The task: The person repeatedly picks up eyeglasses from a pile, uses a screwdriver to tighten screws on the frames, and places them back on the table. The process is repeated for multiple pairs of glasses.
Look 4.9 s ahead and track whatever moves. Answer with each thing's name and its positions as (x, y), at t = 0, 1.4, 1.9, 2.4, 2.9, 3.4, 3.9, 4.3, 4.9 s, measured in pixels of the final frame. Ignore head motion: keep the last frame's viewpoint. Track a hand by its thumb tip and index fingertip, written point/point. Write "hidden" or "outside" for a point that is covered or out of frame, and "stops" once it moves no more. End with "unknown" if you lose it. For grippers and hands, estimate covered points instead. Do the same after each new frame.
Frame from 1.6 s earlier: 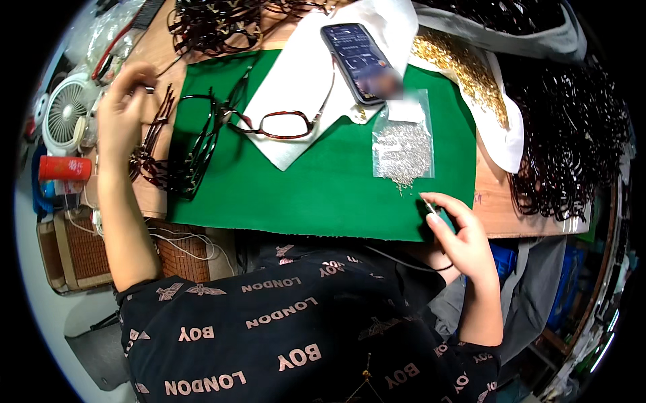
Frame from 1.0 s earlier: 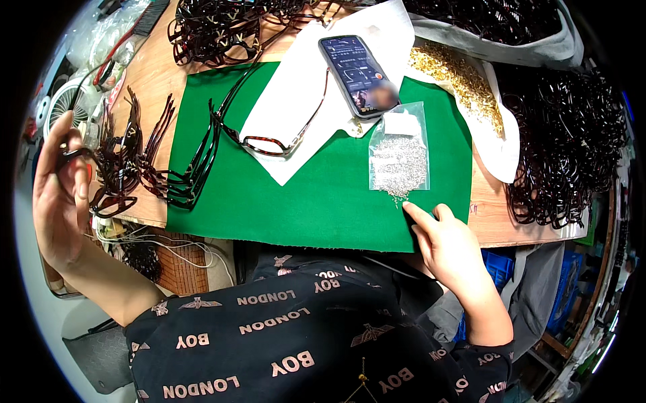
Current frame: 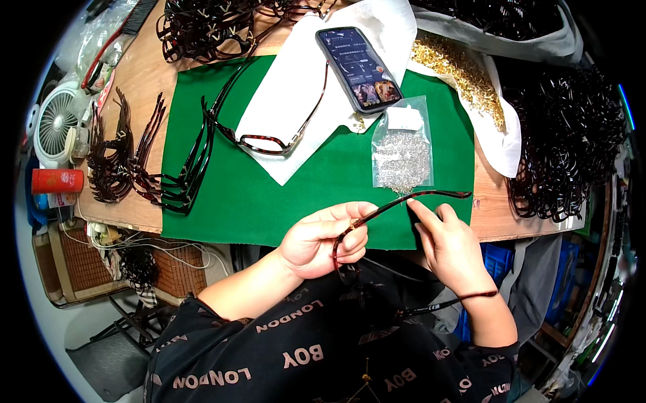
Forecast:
green electric screwdriver: hidden (386, 265) (415, 222) (413, 227) (411, 233) (409, 239) (412, 237) (415, 232) (408, 238)
tortoiseshell eyeglasses: (361, 286) (362, 290) (303, 219) (304, 212) (366, 288) (367, 289) (365, 289) stops
left hand: (344, 220)/(376, 208) (341, 222)/(367, 205) (270, 171)/(270, 137) (362, 247)/(369, 230) (329, 207)/(357, 213) (337, 206)/(368, 208) unknown
right hand: (423, 229)/(416, 204) (381, 243)/(361, 234) (413, 228)/(419, 209) (410, 240)/(407, 216) (415, 239)/(407, 215) (408, 238)/(401, 214) (412, 242)/(408, 216) (415, 240)/(410, 212) (403, 242)/(392, 218)

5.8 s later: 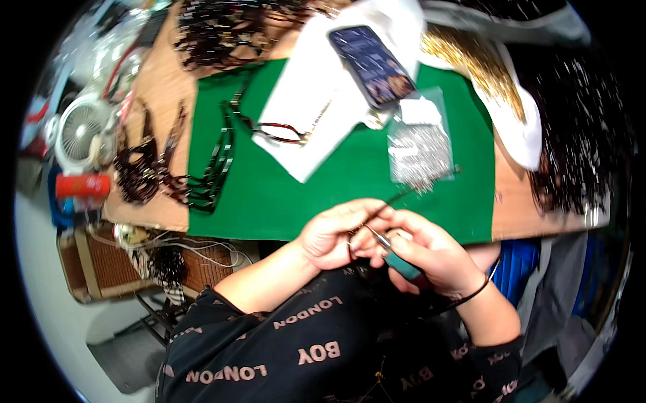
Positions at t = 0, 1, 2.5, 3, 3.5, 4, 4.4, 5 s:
green electric screwdriver: (398, 261) (450, 212) (417, 262) (406, 259) (422, 243) hidden hidden hidden
tortoiseshell eyeglasses: (255, 127) (259, 129) (380, 288) (380, 287) (347, 254) (304, 208) (299, 180) (373, 286)
left hand: (359, 207)/(392, 211) (229, 108)/(233, 93) (359, 197)/(395, 199) (362, 200)/(398, 204) (326, 190)/(361, 194) (356, 221)/(357, 186) (306, 249)/(290, 190) (327, 211)/(376, 196)
right hand: (398, 240)/(377, 228) (448, 214)/(441, 189) (409, 245)/(384, 228) (397, 237)/(376, 226) (412, 244)/(405, 219) (416, 235)/(413, 208) (421, 241)/(417, 215) (425, 249)/(420, 220)

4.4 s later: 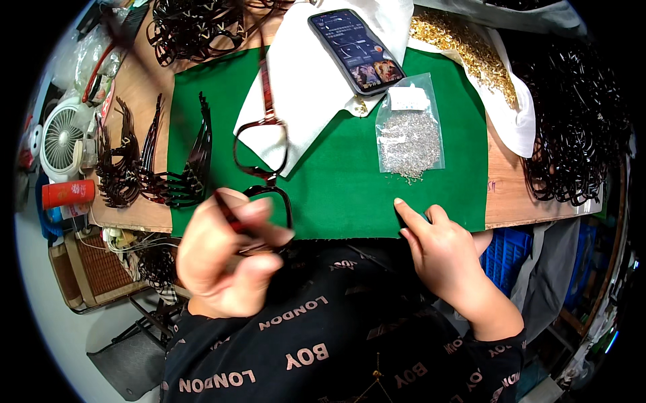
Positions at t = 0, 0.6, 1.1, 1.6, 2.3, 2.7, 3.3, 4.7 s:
green electric screwdriver: hidden hidden (426, 230) (413, 240) (388, 257) (390, 257) (439, 211) (434, 211)
tortoiseshell eyeglasses: (268, 181) (362, 287) (367, 286) (366, 283) (369, 290) (373, 289) (169, 230) hidden
left hand: (283, 256)/(259, 194) (307, 209)/(359, 189) (330, 208)/(371, 201) (328, 206)/(372, 201) (332, 206)/(375, 202) (335, 206)/(378, 201) (206, 220)/(175, 185) (165, 67)/(159, 61)
right hand: (410, 233)/(405, 205) (415, 240)/(409, 211) (422, 240)/(419, 208) (421, 238)/(410, 211) (380, 239)/(355, 222) (381, 232)/(359, 223) (441, 185)/(421, 179) (440, 189)/(421, 178)

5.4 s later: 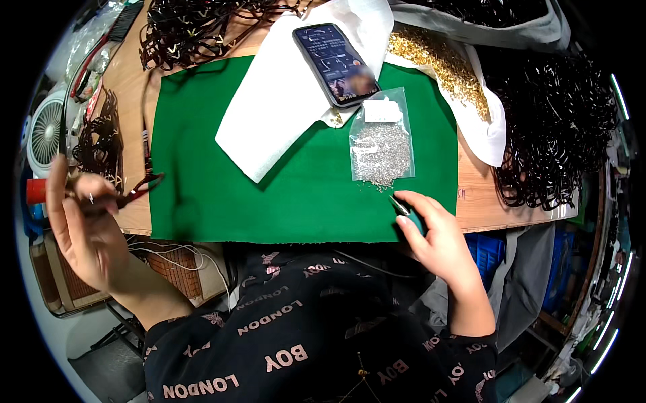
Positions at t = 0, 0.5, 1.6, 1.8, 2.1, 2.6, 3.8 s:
green electric screwdriver: (408, 215) hidden (374, 260) (367, 260) (363, 257) (381, 206) (380, 223)
tortoiseshell eyeglasses: (99, 201) (296, 263) (337, 283) (340, 283) (339, 283) (243, 203) (152, 265)
left hand: (65, 207)/(63, 158) (244, 197)/(273, 214) (320, 204)/(351, 208) (321, 207)/(352, 211) (322, 208)/(355, 212) (190, 140)/(214, 131) (91, 321)/(95, 308)
right hand: (405, 218)/(404, 194) (392, 217)/(389, 194) (366, 246)/(345, 229) (357, 239)/(339, 227) (356, 239)/(339, 228) (378, 212)/(383, 190) (373, 224)/(361, 198)

